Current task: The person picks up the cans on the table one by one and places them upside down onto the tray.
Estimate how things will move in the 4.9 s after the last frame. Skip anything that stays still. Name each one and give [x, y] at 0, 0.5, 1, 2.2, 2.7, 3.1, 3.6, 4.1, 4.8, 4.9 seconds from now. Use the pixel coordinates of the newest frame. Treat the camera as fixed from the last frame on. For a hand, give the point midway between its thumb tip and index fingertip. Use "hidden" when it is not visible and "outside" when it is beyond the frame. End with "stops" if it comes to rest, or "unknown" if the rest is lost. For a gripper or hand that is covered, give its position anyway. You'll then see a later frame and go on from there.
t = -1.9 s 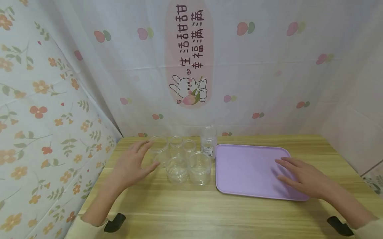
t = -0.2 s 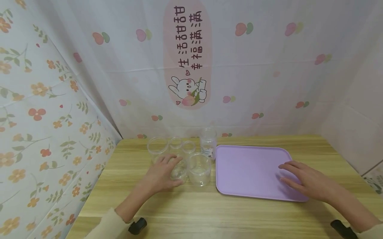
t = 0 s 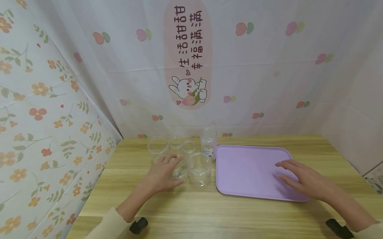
short clear plastic jar: [178, 171] [179, 171] [177, 171] [170, 164] [171, 156] [171, 156] [178, 155] [182, 153] [186, 152] [187, 152]
left hand: [185, 170] [186, 170] [184, 171] [170, 163] [167, 156] [166, 155] [172, 153] [177, 149] [182, 149] [182, 149]
right hand: [280, 174] [275, 169] [274, 168] [270, 160] [271, 155] [269, 155] [265, 152] [259, 150] [255, 149] [255, 149]

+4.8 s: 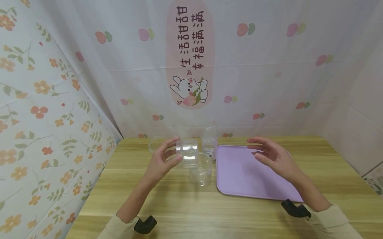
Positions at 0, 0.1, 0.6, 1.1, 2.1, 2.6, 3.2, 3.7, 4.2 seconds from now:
short clear plastic jar: [187, 151] [188, 151] [190, 151] [196, 151] [202, 150] [203, 151] [207, 152] [213, 153] [215, 154]
left hand: [183, 148] [183, 148] [185, 148] [190, 148] [196, 148] [198, 149] [202, 149] [207, 150] [209, 151]
right hand: [256, 148] [255, 149] [252, 151] [246, 151] [239, 150] [235, 152] [231, 153] [225, 154] [223, 155]

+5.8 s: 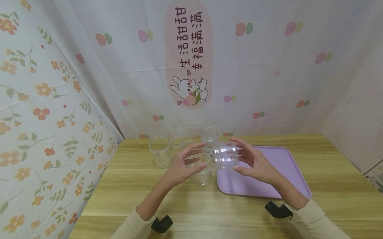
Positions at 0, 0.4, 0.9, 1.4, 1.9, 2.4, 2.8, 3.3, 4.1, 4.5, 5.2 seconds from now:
short clear plastic jar: [226, 156] [234, 154] [240, 154] [243, 154] [246, 155] [249, 156] [249, 156] [255, 153] [263, 155] [270, 155] [279, 155]
left hand: [207, 155] [208, 157] [211, 162] [213, 165] stops
right hand: [234, 154] [242, 153] [249, 153] [253, 152] [255, 153] [257, 154] [258, 154] [263, 151] [268, 152] [273, 154] [281, 154]

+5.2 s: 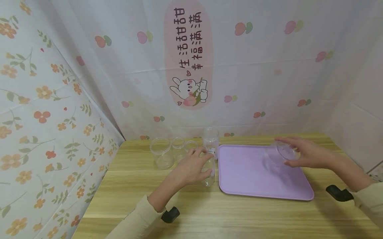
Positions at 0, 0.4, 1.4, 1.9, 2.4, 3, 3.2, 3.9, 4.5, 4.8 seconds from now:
right hand: [282, 153] [285, 153] [285, 153] [282, 153] [281, 154] [280, 154] [280, 155] [290, 155] [295, 154] [301, 155]

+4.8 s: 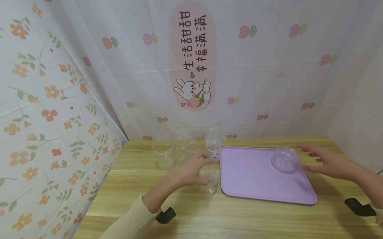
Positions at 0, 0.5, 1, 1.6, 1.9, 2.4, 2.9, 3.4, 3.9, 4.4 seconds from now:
taller wide clear plastic jar: [206, 175] [200, 175] [201, 164] [199, 156] [199, 154] [200, 153] [202, 153] [203, 153] [202, 154] [206, 154]
left hand: [216, 171] [201, 169] [194, 160] [187, 150] [187, 149] [187, 147] [190, 147] [190, 149] [190, 149] [194, 149]
right hand: [304, 158] [310, 158] [309, 157] [307, 155] [304, 155] [299, 154] [294, 153] [288, 154] [281, 154] [273, 153]

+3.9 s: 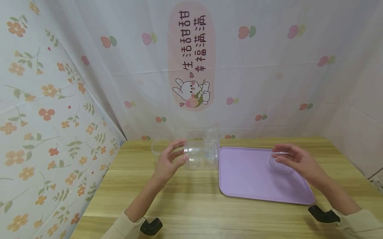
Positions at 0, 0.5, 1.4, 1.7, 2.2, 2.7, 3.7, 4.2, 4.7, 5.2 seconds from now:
taller wide clear plastic jar: [200, 154] [205, 155] [212, 153] [212, 153] [216, 153] [219, 152] [224, 152] [225, 153] [228, 153] [230, 153]
left hand: [189, 149] [193, 149] [199, 148] [199, 147] [203, 147] [206, 147] [210, 147] [212, 148] [214, 148] [217, 149]
right hand: [280, 155] [271, 154] [265, 152] [263, 152] [261, 151] [258, 151] [255, 149] [252, 147] [248, 149] [243, 152]

